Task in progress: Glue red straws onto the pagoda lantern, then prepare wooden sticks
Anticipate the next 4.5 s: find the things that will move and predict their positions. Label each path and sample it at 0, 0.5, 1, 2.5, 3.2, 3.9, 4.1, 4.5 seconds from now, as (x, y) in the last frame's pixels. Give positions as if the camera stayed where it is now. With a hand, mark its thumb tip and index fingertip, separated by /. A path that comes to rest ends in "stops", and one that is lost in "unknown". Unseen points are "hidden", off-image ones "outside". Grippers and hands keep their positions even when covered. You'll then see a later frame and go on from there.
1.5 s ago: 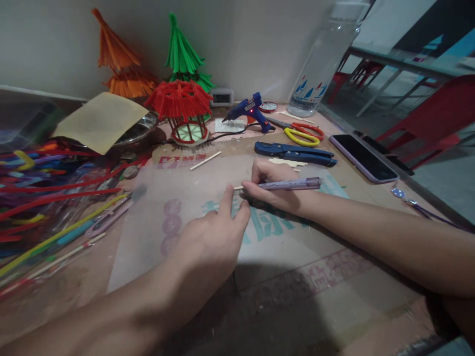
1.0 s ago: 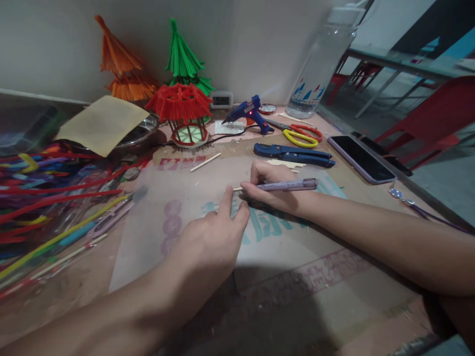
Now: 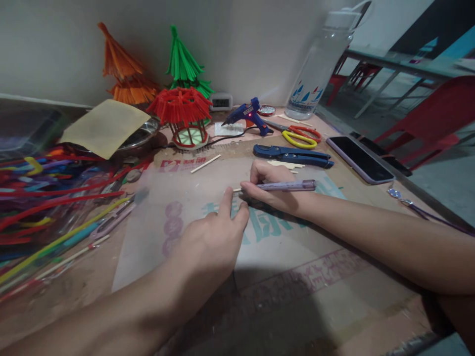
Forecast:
purple pen: (282, 186) (280, 196) (242, 180) (260, 193) stops
short wooden stick: (237, 190) (239, 190) (214, 177) (209, 166) stops
right hand: (240, 185)/(256, 187) (247, 189)/(247, 188) (222, 172)/(223, 175) (236, 182)/(234, 184) stops

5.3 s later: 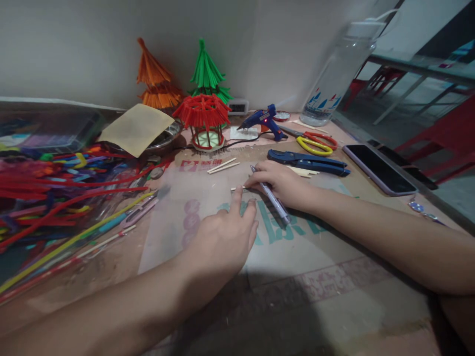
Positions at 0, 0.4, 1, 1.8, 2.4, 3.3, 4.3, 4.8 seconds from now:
purple pen: (272, 197) (271, 197) (290, 195) (287, 177) (284, 180) stops
right hand: (249, 185)/(246, 189) (249, 186)/(245, 189) (251, 182)/(243, 182) (247, 180)/(262, 183) (247, 182)/(261, 185) (246, 181)/(260, 185) (246, 180)/(261, 184) (246, 177)/(256, 182)

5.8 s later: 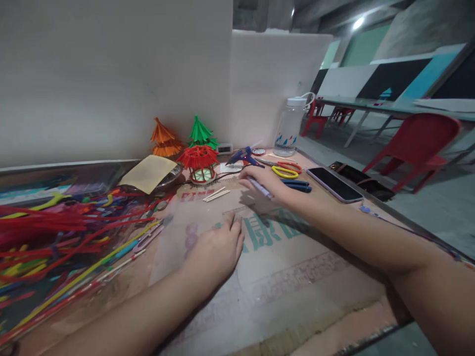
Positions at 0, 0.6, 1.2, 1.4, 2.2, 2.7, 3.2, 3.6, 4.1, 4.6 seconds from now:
purple pen: (259, 187) (282, 204) (249, 215) stops
short wooden stick: hidden (263, 193) (226, 211) stops
left hand: (239, 235)/(239, 219) (232, 237)/(238, 224) (230, 243)/(232, 227) (229, 243)/(233, 225) (230, 243)/(230, 224) (227, 245)/(225, 240) (232, 245)/(226, 232) (232, 243)/(229, 220) stops
right hand: (240, 182)/(239, 184) (268, 194)/(267, 198) (232, 206)/(232, 207) (232, 208)/(232, 209) (232, 208)/(227, 211) stops

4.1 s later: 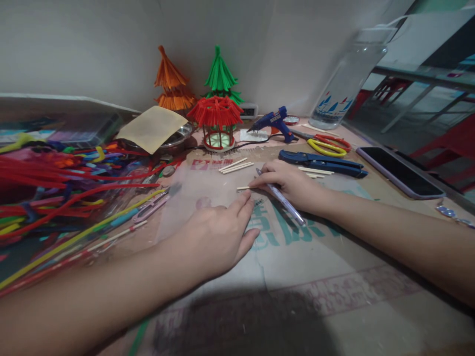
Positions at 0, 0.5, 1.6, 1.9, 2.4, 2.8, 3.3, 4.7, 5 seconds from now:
purple pen: (282, 199) (282, 199) (282, 199) (281, 200) (300, 184) stops
right hand: (256, 187)/(249, 188) (255, 187)/(249, 189) (255, 187)/(248, 188) (254, 188)/(248, 187) (262, 182)/(270, 178) (262, 184)/(270, 182) (261, 183)/(271, 181) (260, 186)/(271, 185) (260, 186)/(270, 185)

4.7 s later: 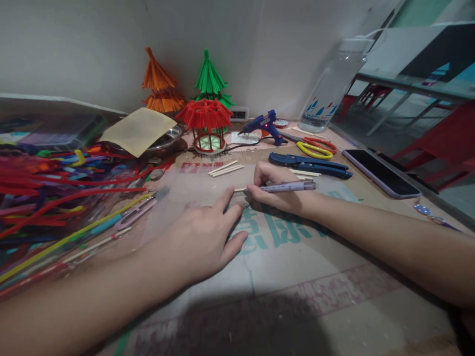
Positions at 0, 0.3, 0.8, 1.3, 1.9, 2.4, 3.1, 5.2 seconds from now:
purple pen: (284, 187) (285, 187) (285, 186) (285, 186) (284, 185) (277, 194) (303, 156) (292, 209)
short wooden stick: (240, 190) (241, 190) (240, 190) (240, 190) (240, 190) (244, 191) (231, 171) (231, 171)
right hand: (249, 188)/(259, 188) (249, 189)/(259, 188) (249, 188)/(259, 188) (249, 187)/(260, 187) (248, 186)/(259, 186) (250, 188)/(250, 189) (279, 152)/(274, 157) (272, 195)/(269, 197)

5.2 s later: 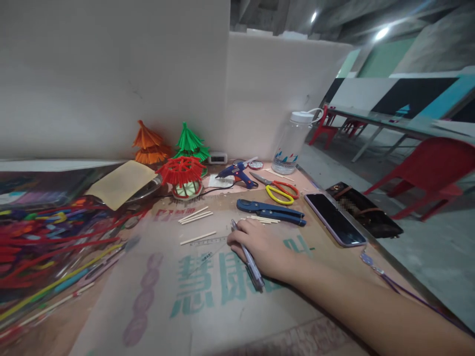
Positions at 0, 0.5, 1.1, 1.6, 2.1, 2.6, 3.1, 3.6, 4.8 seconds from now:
purple pen: (249, 258) (258, 249) (264, 230) (259, 244) (223, 253) (227, 249) stops
short wooden stick: hidden hidden (243, 221) (241, 230) (199, 242) (200, 242) stops
right hand: (231, 245)/(230, 245) (236, 232)/(233, 233) (248, 223)/(249, 221) (244, 228)/(244, 230) (205, 242)/(206, 243) (205, 244)/(205, 244) (206, 243)/(206, 245) stops

